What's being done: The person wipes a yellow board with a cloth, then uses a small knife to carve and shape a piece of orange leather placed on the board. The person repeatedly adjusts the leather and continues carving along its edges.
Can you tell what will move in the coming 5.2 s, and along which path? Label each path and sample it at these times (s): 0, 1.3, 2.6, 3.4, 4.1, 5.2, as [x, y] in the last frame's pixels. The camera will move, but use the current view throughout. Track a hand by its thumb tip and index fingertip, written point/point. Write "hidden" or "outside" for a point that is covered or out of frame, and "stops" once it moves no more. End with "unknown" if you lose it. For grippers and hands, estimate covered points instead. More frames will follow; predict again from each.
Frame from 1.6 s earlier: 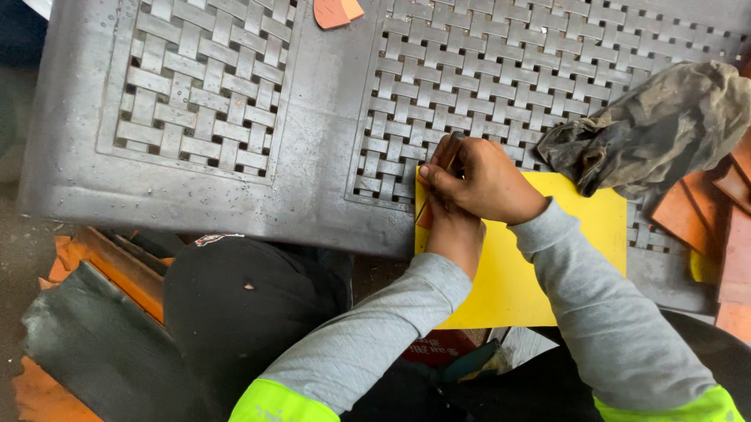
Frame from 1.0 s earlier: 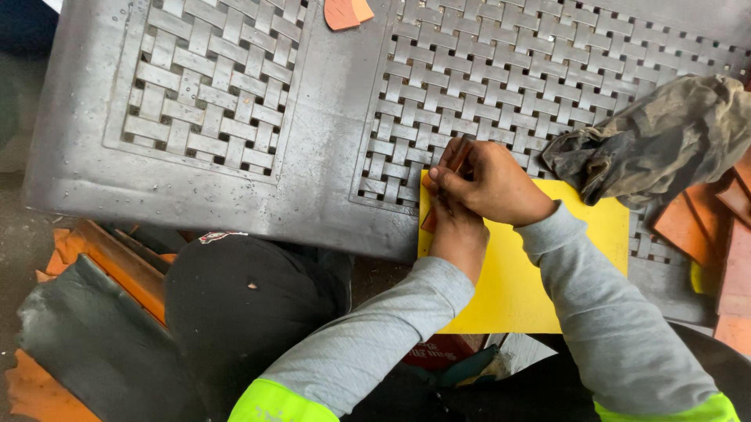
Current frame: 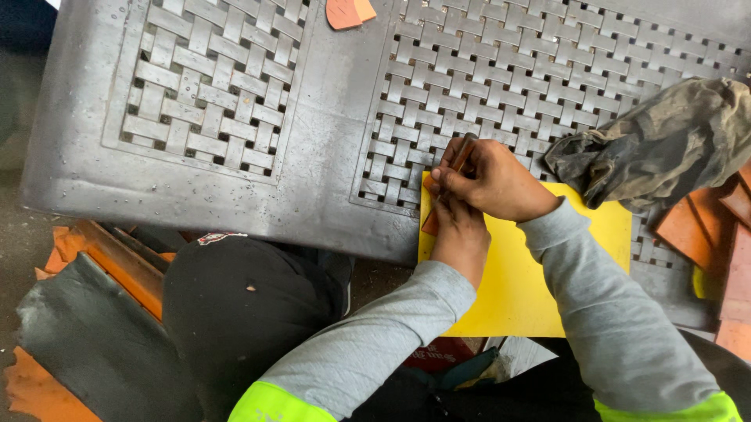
wooden-handled awl: [461, 155] [465, 119] [466, 116] [638, 264] [618, 281] [505, 219]
small curved orange leather piece: [431, 218] [425, 218] [427, 217] [426, 196] [404, 196] [465, 202]
left hand: [467, 228]/[462, 192] [459, 222]/[447, 192] [462, 226]/[448, 196] [439, 242]/[430, 207] [392, 202]/[397, 189] [442, 179]/[461, 173]
right hand: [438, 177]/[447, 178] [440, 129]/[451, 136] [445, 126]/[454, 132] [620, 249]/[619, 239] [604, 276]/[615, 265] [480, 248]/[480, 221]

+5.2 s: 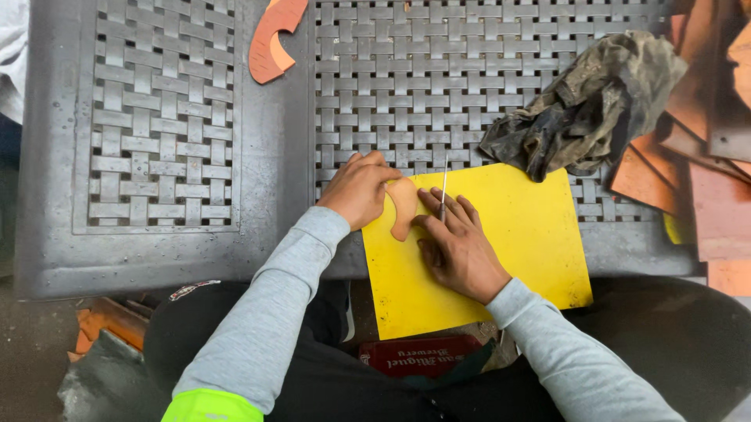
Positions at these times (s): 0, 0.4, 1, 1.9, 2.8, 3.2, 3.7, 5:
left hand: [379, 187]/[398, 177] [380, 195]/[393, 160] [392, 187]/[360, 129] [366, 212]/[362, 145] [377, 185]/[397, 172] [379, 190]/[401, 175] stops

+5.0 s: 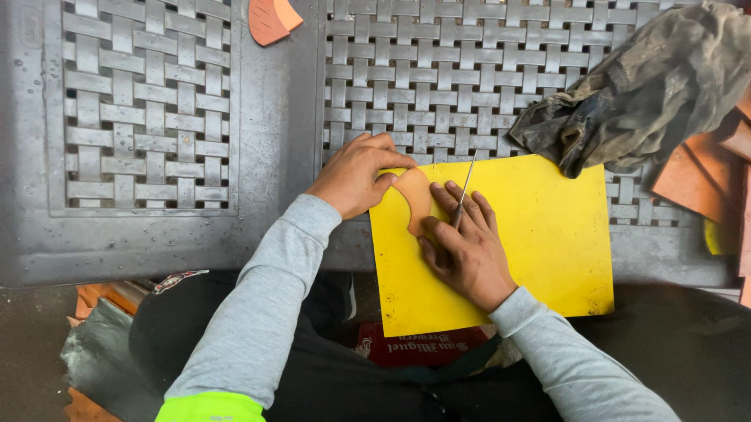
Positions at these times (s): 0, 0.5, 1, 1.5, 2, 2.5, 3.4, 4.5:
wooden-handled awl: [459, 212] [459, 211] [458, 212] [457, 210] [457, 209] [455, 214] [515, 169] [489, 156]
left hand: [395, 180]/[413, 164] [393, 179]/[411, 165] [394, 179]/[411, 164] [395, 179]/[411, 164] [393, 179]/[410, 163] [405, 209]/[414, 189] [411, 218]/[412, 199] [411, 221]/[417, 197]
right hand: [426, 245]/[427, 226] [426, 245]/[426, 224] [423, 246]/[425, 224] [422, 245]/[424, 225] [422, 245]/[424, 225] [423, 244]/[428, 228] [490, 161]/[489, 161] [464, 154]/[465, 157]

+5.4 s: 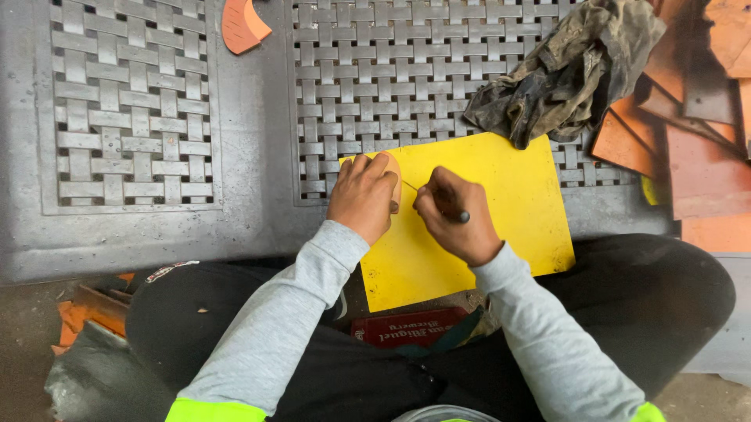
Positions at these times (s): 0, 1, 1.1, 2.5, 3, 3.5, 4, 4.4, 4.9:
wooden-handled awl: [441, 202] [437, 206] [434, 204] [433, 220] [441, 240] [417, 252] [409, 253] [424, 252] [433, 115]
small curved orange leather piece: [394, 179] [393, 181] [394, 181] [392, 182] [392, 182] [392, 196] [380, 156] [380, 158] [370, 168]
left hand: [389, 208]/[388, 196] [386, 206]/[387, 195] [385, 206]/[387, 196] [382, 206]/[385, 193] [381, 202]/[385, 191] [376, 202]/[375, 202] [384, 190]/[381, 190] [383, 193]/[382, 192] [403, 198]/[392, 180]
right hand: [421, 194]/[432, 201] [422, 195]/[425, 195] [421, 193]/[422, 193] [419, 206]/[416, 212] [420, 227]/[417, 237] [404, 244]/[398, 234] [394, 243]/[393, 234] [416, 243]/[415, 237] [405, 114]/[419, 107]

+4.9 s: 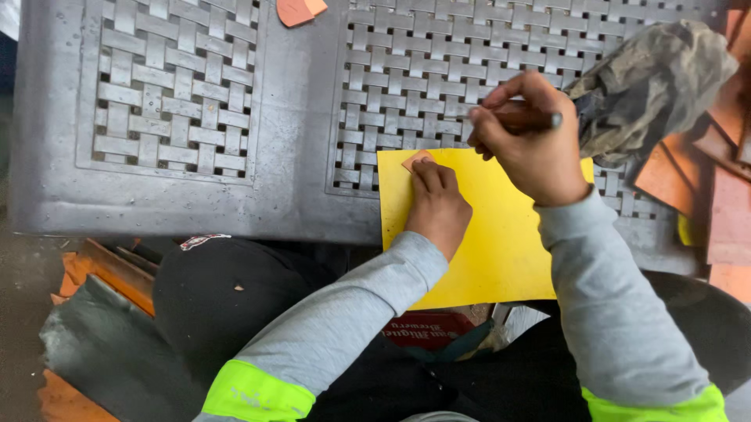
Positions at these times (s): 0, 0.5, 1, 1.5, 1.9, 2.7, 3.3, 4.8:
wooden-handled awl: [507, 120] [436, 91] [432, 97] [503, 73] [509, 185] [443, 216] [432, 215] [469, 167]
small curved orange leather piece: [417, 163] [409, 158] [407, 157] [411, 157] [432, 181] [434, 172] [433, 165] [431, 173]
left hand: [446, 199]/[436, 178] [443, 189]/[434, 167] [449, 197]/[439, 180] [443, 195]/[433, 186] [425, 207]/[429, 166] [416, 207]/[433, 142] [412, 207]/[426, 162] [406, 185]/[410, 149]
right hand: [478, 114]/[492, 110] [416, 101]/[423, 112] [413, 108]/[427, 116] [485, 73]/[485, 86] [492, 178]/[488, 176] [436, 219]/[431, 197] [427, 213]/[435, 206] [435, 214]/[446, 183]

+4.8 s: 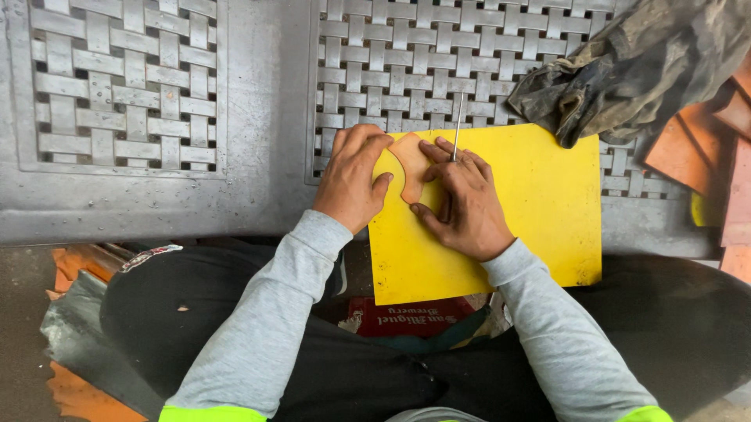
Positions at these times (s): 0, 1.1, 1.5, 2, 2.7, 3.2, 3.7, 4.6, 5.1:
wooden-handled awl: [453, 158] [523, 153] [506, 166] [437, 144] [413, 143] [436, 204] [432, 204] [412, 197] [540, 177]
left hand: [386, 179]/[388, 139] [407, 198]/[407, 159] [409, 199]/[407, 155] [410, 199]/[408, 145] [409, 203]/[399, 155] [409, 204]/[415, 136] [412, 201]/[415, 142] [400, 203]/[413, 147] [403, 177]/[405, 133]
right hand: [418, 210]/[428, 176] [486, 168]/[504, 131] [486, 156]/[477, 160] [422, 150]/[436, 156] [401, 154]/[411, 149] [429, 210]/[416, 195] [427, 215]/[412, 193] [396, 198]/[401, 198] [529, 159]/[525, 141]

